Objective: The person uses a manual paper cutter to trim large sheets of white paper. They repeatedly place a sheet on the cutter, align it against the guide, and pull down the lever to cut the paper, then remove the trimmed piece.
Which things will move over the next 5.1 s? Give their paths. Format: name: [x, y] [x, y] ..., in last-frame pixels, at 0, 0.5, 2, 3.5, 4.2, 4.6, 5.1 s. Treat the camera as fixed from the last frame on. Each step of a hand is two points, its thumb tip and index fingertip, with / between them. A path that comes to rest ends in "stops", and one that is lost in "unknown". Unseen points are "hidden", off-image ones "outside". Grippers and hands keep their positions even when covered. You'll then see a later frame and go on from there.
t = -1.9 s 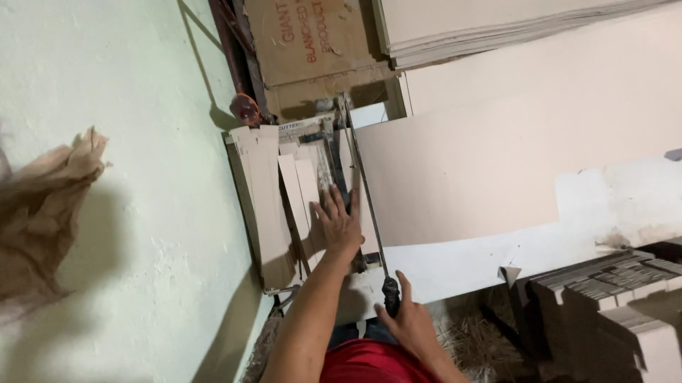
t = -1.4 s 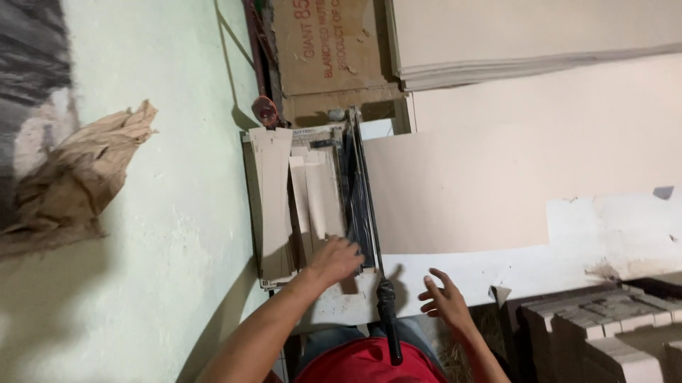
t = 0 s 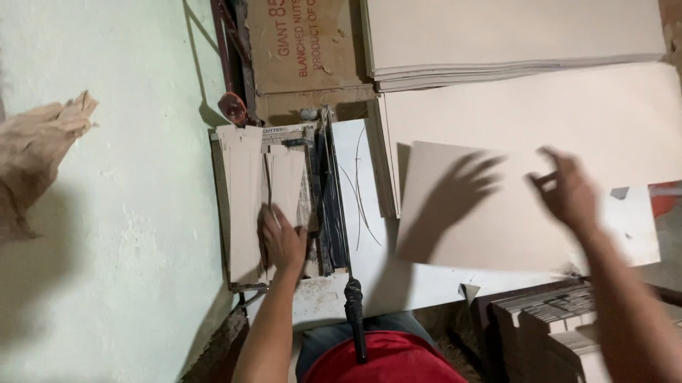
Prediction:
paper cutter lever with black handle: [345, 243] [345, 243] [345, 227] [349, 240] [345, 225] [345, 215] [350, 235]
large off-white paper sheet: [499, 207] [490, 201] [418, 188] [415, 207] [415, 184] stops
left hand: [305, 224]/[272, 201] [293, 225]/[268, 210] [329, 231]/[322, 197] [300, 243]/[305, 238] [335, 239]/[324, 188] [338, 238]/[329, 188] [333, 239]/[339, 235]
right hand: [529, 180]/[540, 156] [458, 246]/[459, 257] [337, 308]/[355, 269] [407, 257]/[409, 266] [331, 307]/[360, 267] [347, 299]/[357, 273] [355, 286]/[364, 272]

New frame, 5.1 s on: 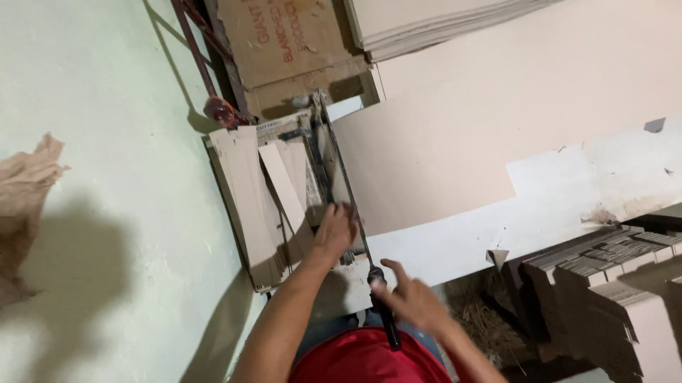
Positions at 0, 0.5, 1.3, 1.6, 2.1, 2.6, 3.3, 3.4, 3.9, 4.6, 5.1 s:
large off-white paper sheet: [423, 163] [423, 163] [423, 163] [423, 163] [411, 188] [405, 163] [411, 162] [411, 162] [416, 181] [401, 162] [401, 162]
narrow paper strip: [342, 189] [342, 198] [328, 213] [292, 202] [288, 196] hidden hidden hidden hidden hidden hidden
narrow paper strip: hidden hidden hidden hidden hidden hidden [343, 186] [342, 187] [282, 209] stops
left hand: [347, 232]/[352, 227] [335, 253]/[340, 245] [336, 240]/[323, 220] [302, 223]/[275, 205] [297, 198]/[282, 174] [343, 227]/[332, 186] [348, 232]/[347, 189] [345, 233]/[361, 206] [317, 251]/[319, 249] [347, 231]/[333, 180] [351, 226]/[343, 192]
right hand: [375, 282]/[383, 262] [368, 251]/[373, 238] [357, 286]/[359, 291] [404, 235]/[415, 234] [414, 246]/[418, 256] [390, 229]/[393, 245] [366, 297]/[386, 258] [374, 290]/[388, 257] [432, 229]/[436, 240] [362, 281]/[382, 245] [365, 294]/[384, 257]

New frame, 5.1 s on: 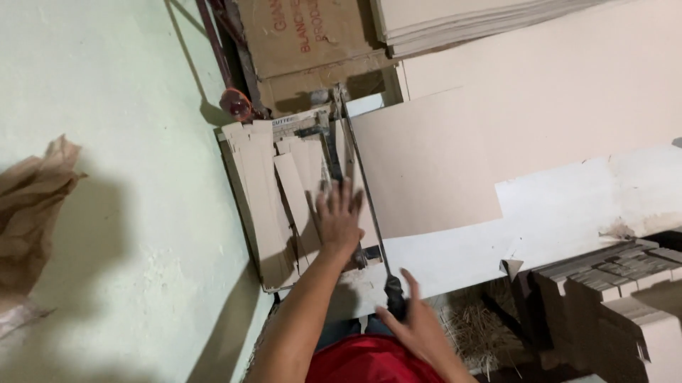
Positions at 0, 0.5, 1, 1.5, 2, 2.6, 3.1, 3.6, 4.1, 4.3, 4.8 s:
paper cutter lever with black handle: [375, 223] [381, 231] [381, 231] [381, 231] [372, 210] [379, 235] [379, 235] [379, 235] [374, 220] [367, 199] [378, 236]
large off-white paper sheet: [426, 165] [426, 165] [414, 187] [410, 168] [418, 169] [418, 169] [418, 169] [401, 182] [407, 177] stops
narrow paper strip: [356, 183] [310, 199] [303, 195] [304, 192] [304, 192] hidden hidden hidden hidden hidden hidden
narrow paper strip: hidden hidden hidden hidden [357, 185] [353, 204] [302, 200] [301, 194] [301, 194] hidden hidden
left hand: [368, 230]/[362, 194] [342, 262]/[343, 261] [322, 205]/[306, 177] [367, 220]/[350, 177] [360, 229]/[350, 179] [371, 244]/[366, 240] [331, 245]/[331, 241] [366, 232]/[353, 192] [357, 238]/[348, 185] [354, 235]/[348, 186] [370, 240]/[361, 250]
right hand: [382, 304]/[403, 266] [440, 231]/[447, 237] [427, 249]/[428, 254] [419, 230]/[415, 236] [381, 294]/[390, 266] [400, 249]/[394, 235] [425, 234]/[430, 240] [415, 237]/[411, 245] [368, 310]/[393, 264] [380, 289]/[388, 261] [418, 256]/[413, 262]

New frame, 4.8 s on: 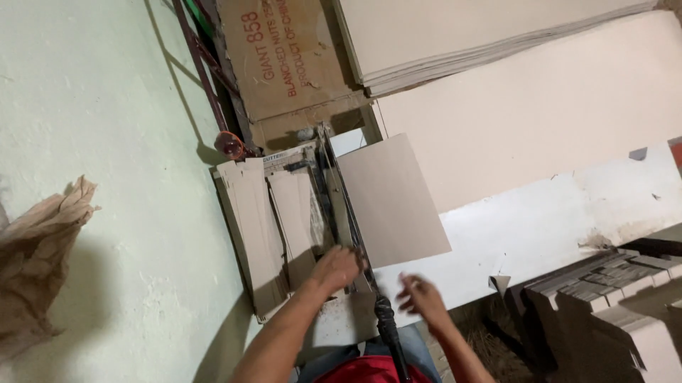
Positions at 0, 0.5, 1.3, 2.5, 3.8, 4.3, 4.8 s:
paper cutter lever with black handle: [365, 257] [365, 257] [365, 257] [359, 233] [368, 257] [363, 246] [357, 232]
large off-white paper sheet: [392, 202] [389, 224] [375, 204] [383, 196] [371, 203] stops
narrow paper strip: [344, 226] [310, 251] [287, 227] [287, 227] hidden hidden hidden
left hand: [360, 262]/[352, 273] [332, 296]/[333, 301] [346, 245]/[340, 213] [353, 253]/[340, 205] [341, 229]/[324, 198] [345, 250]/[335, 205] [349, 251]/[336, 205]
right hand: [404, 274]/[401, 281] [421, 273]/[421, 278] [403, 252]/[398, 258] [369, 319]/[382, 285] [414, 246]/[410, 229] [359, 336]/[385, 283] [376, 315]/[382, 283]

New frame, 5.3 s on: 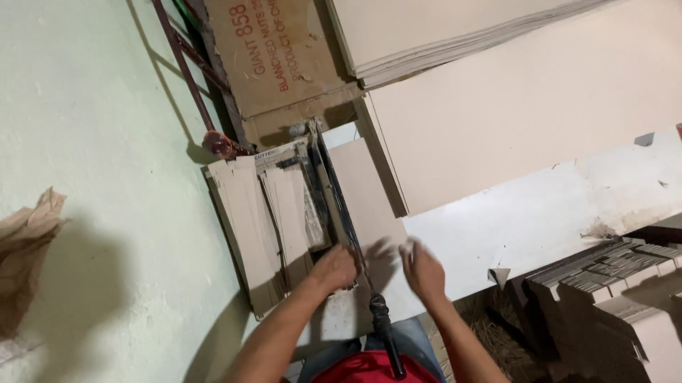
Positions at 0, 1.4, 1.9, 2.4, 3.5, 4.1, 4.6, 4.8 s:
paper cutter lever with black handle: [360, 253] [355, 234] [351, 229] [361, 255] [361, 255] [356, 241] [351, 225] [358, 249]
large off-white paper sheet: [368, 197] [368, 197] [368, 197] [363, 204] [348, 217] [357, 205] stops
narrow paper strip: [338, 218] [290, 222] hidden hidden hidden hidden hidden hidden
narrow paper strip: hidden hidden [337, 218] [336, 233] [288, 221] hidden hidden hidden
left hand: [347, 269]/[353, 251] [340, 256]/[331, 211] [344, 254]/[331, 209] [355, 283]/[348, 292] [329, 252]/[327, 233] [342, 250]/[328, 204] [348, 249]/[333, 203] [358, 249]/[351, 231]
right hand: [399, 257]/[408, 247] [363, 320]/[377, 287] [373, 310]/[378, 281] [376, 248]/[390, 237] [373, 237]/[373, 233] [370, 296]/[383, 256] [366, 307]/[377, 285] [370, 302]/[376, 290]

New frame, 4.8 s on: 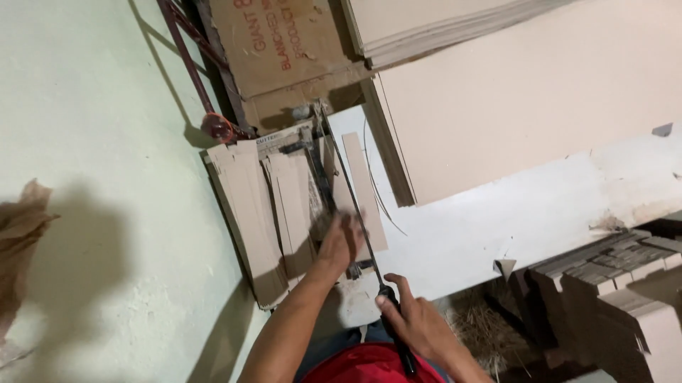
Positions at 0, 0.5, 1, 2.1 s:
large off-white paper sheet: [364, 193] [366, 187] [353, 215] [347, 199]
narrow paper strip: [345, 200] [296, 217] [290, 209] [291, 205]
left hand: [365, 238]/[358, 219] [329, 275]/[330, 269] [309, 231]/[284, 204] [351, 245]/[336, 197]
right hand: [381, 296]/[385, 282] [376, 245]/[391, 237] [374, 260]/[378, 256] [381, 292]/[389, 262]

